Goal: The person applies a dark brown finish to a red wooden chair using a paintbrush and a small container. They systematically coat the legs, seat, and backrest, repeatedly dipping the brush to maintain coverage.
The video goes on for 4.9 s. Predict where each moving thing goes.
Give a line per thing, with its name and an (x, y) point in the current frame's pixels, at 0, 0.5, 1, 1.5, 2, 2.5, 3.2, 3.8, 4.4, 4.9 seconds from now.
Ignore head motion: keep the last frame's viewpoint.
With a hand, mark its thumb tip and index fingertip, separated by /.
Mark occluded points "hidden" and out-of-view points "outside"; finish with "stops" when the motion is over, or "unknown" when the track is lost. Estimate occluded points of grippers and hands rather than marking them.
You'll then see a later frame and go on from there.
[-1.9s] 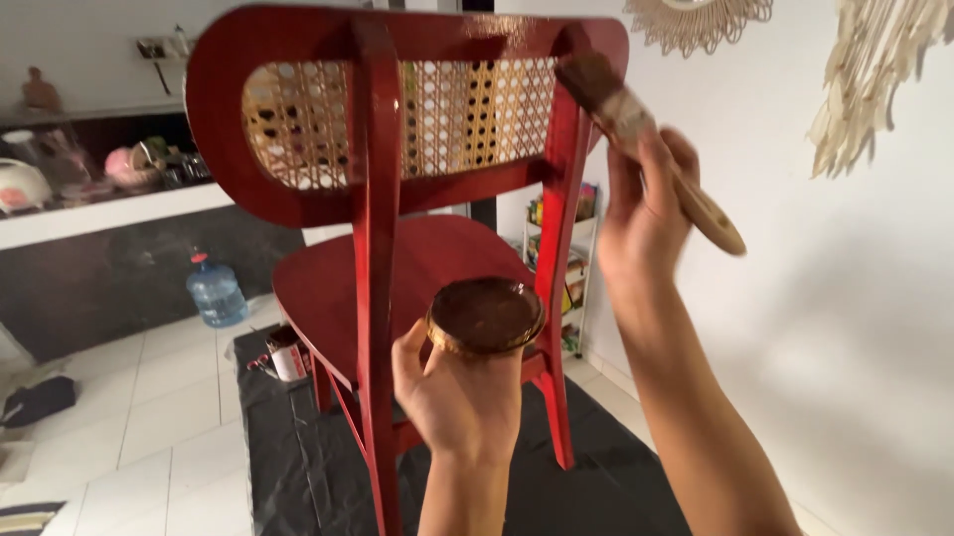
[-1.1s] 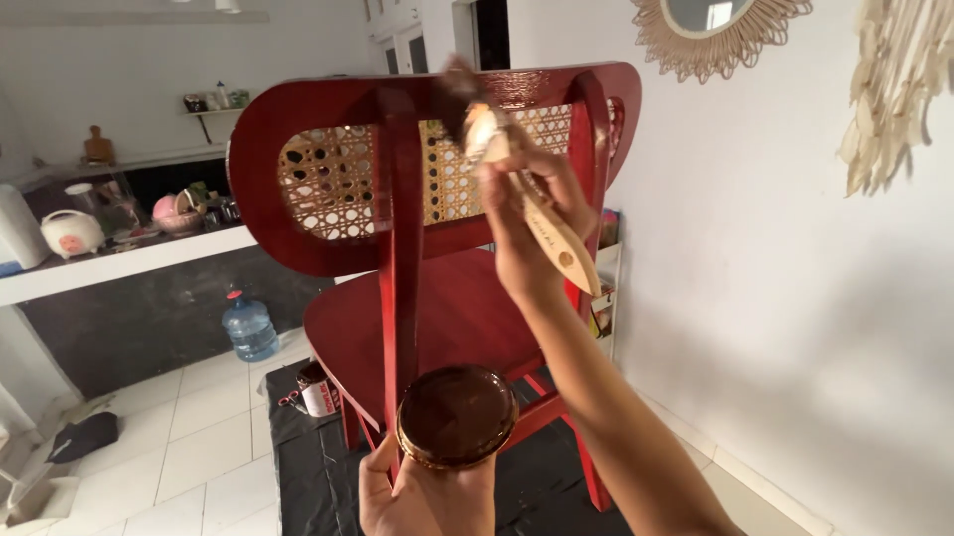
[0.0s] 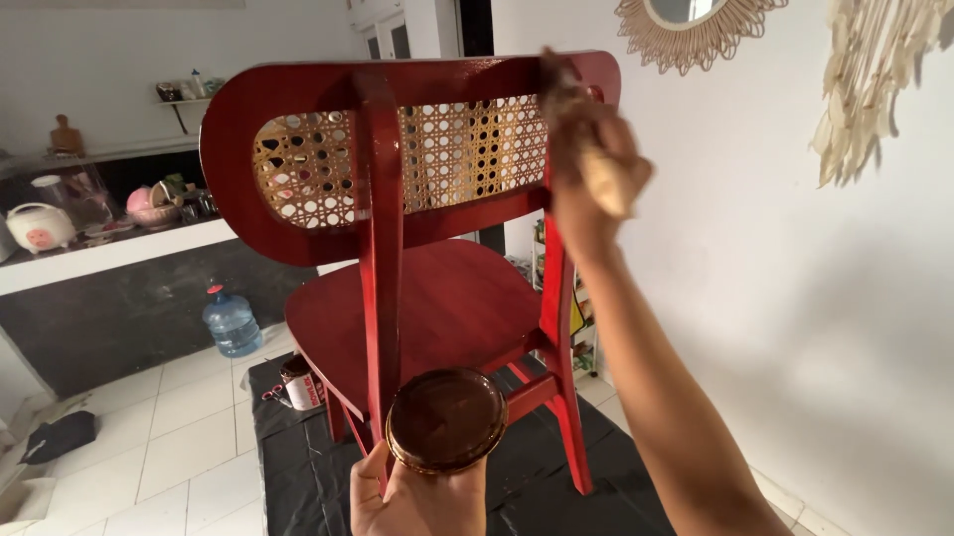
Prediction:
wooden-handled paintbrush: (583, 131) (553, 124) (640, 149) (525, 223) (476, 237) (456, 214) (464, 208) (532, 186) (731, 102) (755, 151)
round lid of brown finish: (446, 421) (437, 424) (442, 431) (382, 488) (361, 501) (370, 480) (378, 466) (387, 463) (423, 468) (470, 442)
left hand: (379, 450)/(413, 414) (366, 451)/(392, 420) (363, 458)/(388, 423) (378, 476)/(397, 435) (366, 484)/(385, 439) (369, 476)/(391, 431) (376, 469)/(399, 422) (373, 470)/(398, 422) (386, 474)/(418, 416) (403, 478)/(440, 414)
right hand: (566, 117)/(561, 114) (517, 111)/(521, 112) (620, 143)/(640, 140) (495, 234)/(521, 218) (451, 233)/(475, 223) (428, 201)/(448, 197) (436, 192)/(458, 190) (510, 166)/(526, 171) (698, 82)/(683, 65) (711, 127)/(688, 141)

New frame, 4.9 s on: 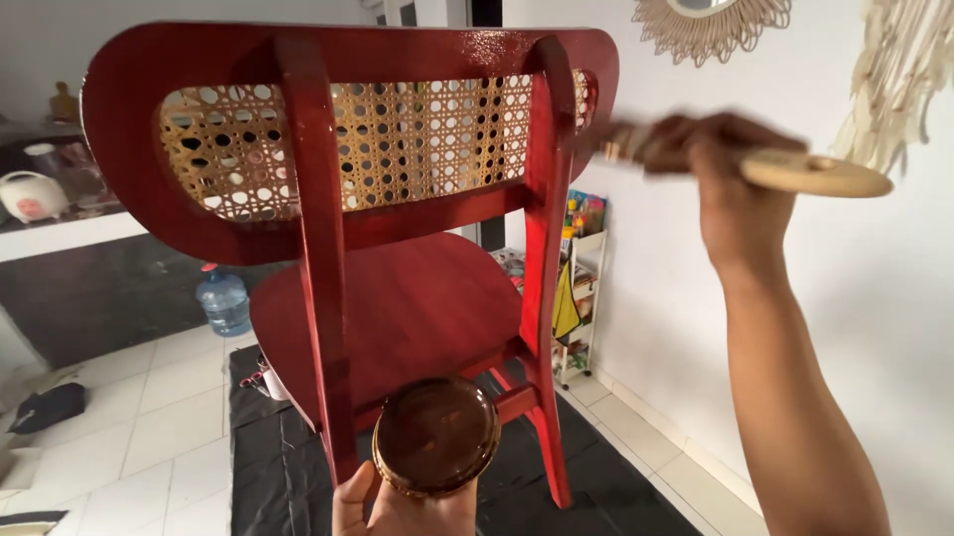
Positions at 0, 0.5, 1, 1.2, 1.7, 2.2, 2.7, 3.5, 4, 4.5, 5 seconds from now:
wooden-handled paintbrush: (723, 158) (621, 290) (605, 258) (606, 332) (597, 376) (646, 358) (716, 152) (717, 103) (701, 193) (629, 284) (583, 155)
round lid of brown finish: (435, 435) (443, 438) (445, 440) (441, 437) (526, 443) (530, 392) (553, 316) (520, 319) (512, 342) (495, 351) (487, 368)
left hand: (363, 467)/(408, 406) (375, 456)/(420, 402) (378, 457)/(414, 419) (378, 453)/(413, 421) (466, 436)/(516, 405) (470, 392)/(516, 362) (493, 313)/(539, 285) (466, 322)/(503, 291) (459, 343)/(500, 319) (442, 352)/(481, 330) (439, 372)/(474, 346)
right hand: (681, 132)/(658, 144) (602, 267)/(592, 263) (597, 246)/(588, 243) (592, 319)/(585, 306) (585, 365)/(568, 375) (662, 340)/(639, 349) (710, 143)/(710, 131) (703, 76)/(698, 77) (690, 167)/(692, 170) (617, 270)/(616, 267) (569, 140)/(568, 138)

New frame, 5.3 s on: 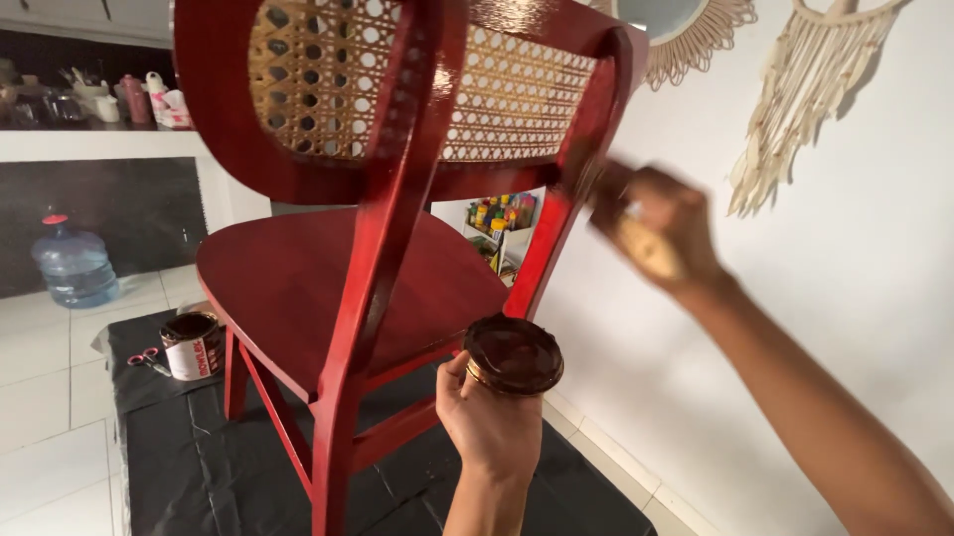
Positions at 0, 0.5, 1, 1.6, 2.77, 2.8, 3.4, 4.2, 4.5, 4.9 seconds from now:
wooden-handled paintbrush: (623, 217) (624, 170) (600, 188) (580, 257) (616, 231) (621, 227) (584, 289) (539, 341) (544, 346) (532, 376)
round lid of brown finish: (513, 354) (512, 356) (510, 361) (503, 369) (483, 378) (483, 376) (470, 387) (464, 402) stops
left hand: (461, 359)/(497, 328) (461, 360)/(498, 334) (461, 363)/(497, 335) (456, 366)/(488, 342) (437, 383)/(471, 356) (437, 381)/(470, 355) (422, 395)/(456, 363) (419, 408)/(457, 379) stops
right hand: (602, 196)/(605, 184) (610, 163)/(613, 172) (586, 175)/(590, 185) (570, 261)/(578, 267) (594, 235)/(593, 234) (605, 228)/(604, 227) (571, 301)/(561, 287) (528, 337)/(524, 330) (533, 340)/(528, 340) (524, 369)/(524, 374)

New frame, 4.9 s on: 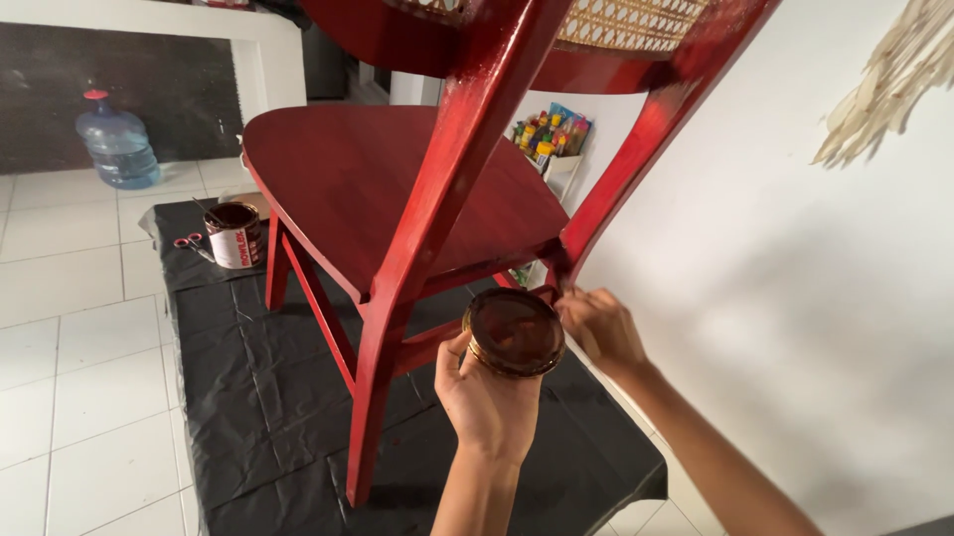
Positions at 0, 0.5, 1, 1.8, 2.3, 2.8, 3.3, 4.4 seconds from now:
wooden-handled paintbrush: (575, 316) (636, 262) (640, 240) outside (584, 283) (623, 284) (654, 230) (715, 107)
round lid of brown finish: (513, 332) (517, 337) (524, 339) (473, 353) (464, 358) (552, 338) (591, 303) (544, 315)
left hand: (463, 335)/(508, 309) (466, 339)/(506, 310) (472, 342)/(511, 312) (410, 366)/(449, 328) (393, 383)/(435, 341) (506, 347)/(539, 310) (560, 334)/(565, 286) (530, 375)/(508, 304)
right hand: (568, 307)/(566, 313) (624, 247)/(622, 248) (644, 244)/(625, 221) outside (597, 275)/(579, 268) (620, 273)/(596, 277) (672, 221)/(655, 220) (702, 85)/(705, 60)

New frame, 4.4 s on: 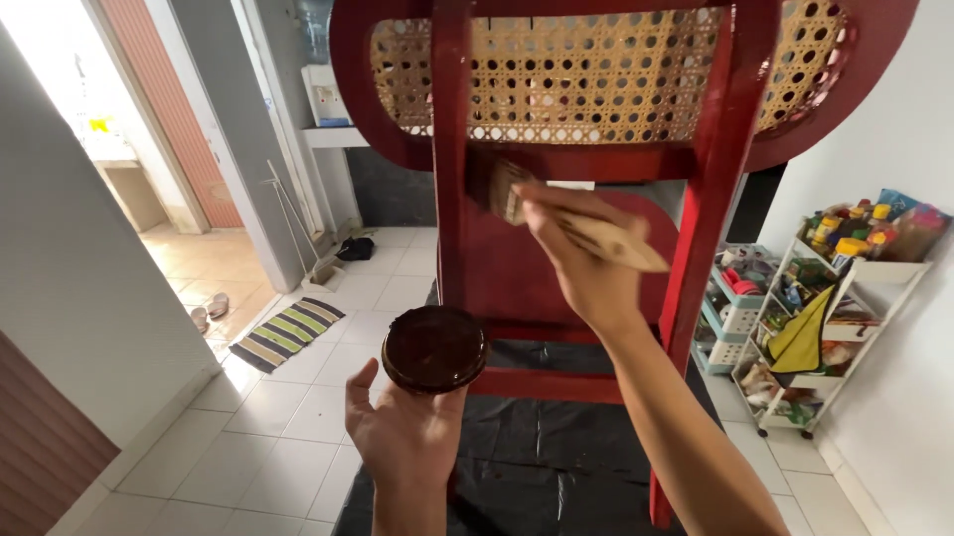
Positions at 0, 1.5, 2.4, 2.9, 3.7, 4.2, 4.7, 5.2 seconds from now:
wooden-handled paintbrush: (563, 217) (548, 357) (544, 400) (626, 389) (664, 404) (558, 384) (682, 436) (894, 481)
round lid of brown finish: (434, 348) (428, 385) (445, 411) (464, 415) (471, 419) (468, 422) (550, 444) (703, 461)
left hand: (372, 367)/(413, 330) (366, 399)/(411, 365) (389, 421)/(423, 394) (409, 420)/(447, 393) (414, 423)/(451, 397) (411, 424)/(447, 398) (495, 433)/(536, 416) (640, 438)/(699, 433)
right hand: (537, 199)/(531, 181) (528, 340)/(527, 328) (532, 395)/(529, 385) (614, 387)/(608, 383) (654, 397)/(647, 386) (546, 380)/(546, 374) (670, 436)/(664, 428) (922, 465)/(894, 454)

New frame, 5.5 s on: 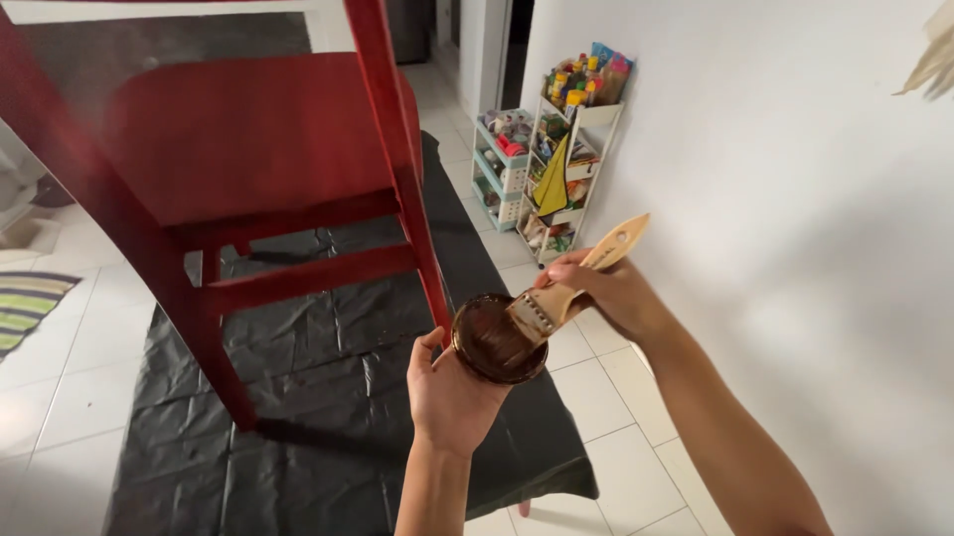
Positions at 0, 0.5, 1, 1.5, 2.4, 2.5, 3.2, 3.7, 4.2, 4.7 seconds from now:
wooden-handled paintbrush: (566, 293) (592, 238) (554, 198) (528, 155) outside outside (466, 58) (479, 115) (487, 177) (509, 205)
round lid of brown finish: (498, 339) (507, 309) (443, 274) (403, 226) (418, 224) (414, 226) (394, 232) (394, 246) (392, 263) (395, 275)
left hand: (440, 332)/(491, 311) (446, 317)/(494, 278) (373, 286)/(421, 245) (321, 246)/(376, 207) (359, 257)/(384, 223) (354, 260)/(381, 225) (330, 265)/(355, 231) (329, 274)/(359, 244) (333, 287)/(361, 255) (338, 300)/(365, 265)
right hand: (558, 268)/(547, 275) (599, 219)/(576, 226) (550, 185)/(533, 180) (547, 148)/(527, 135) outside outside (487, 39)/(461, 33) (497, 105)/(480, 101) (496, 174)/(482, 172) (522, 201)/(504, 196)

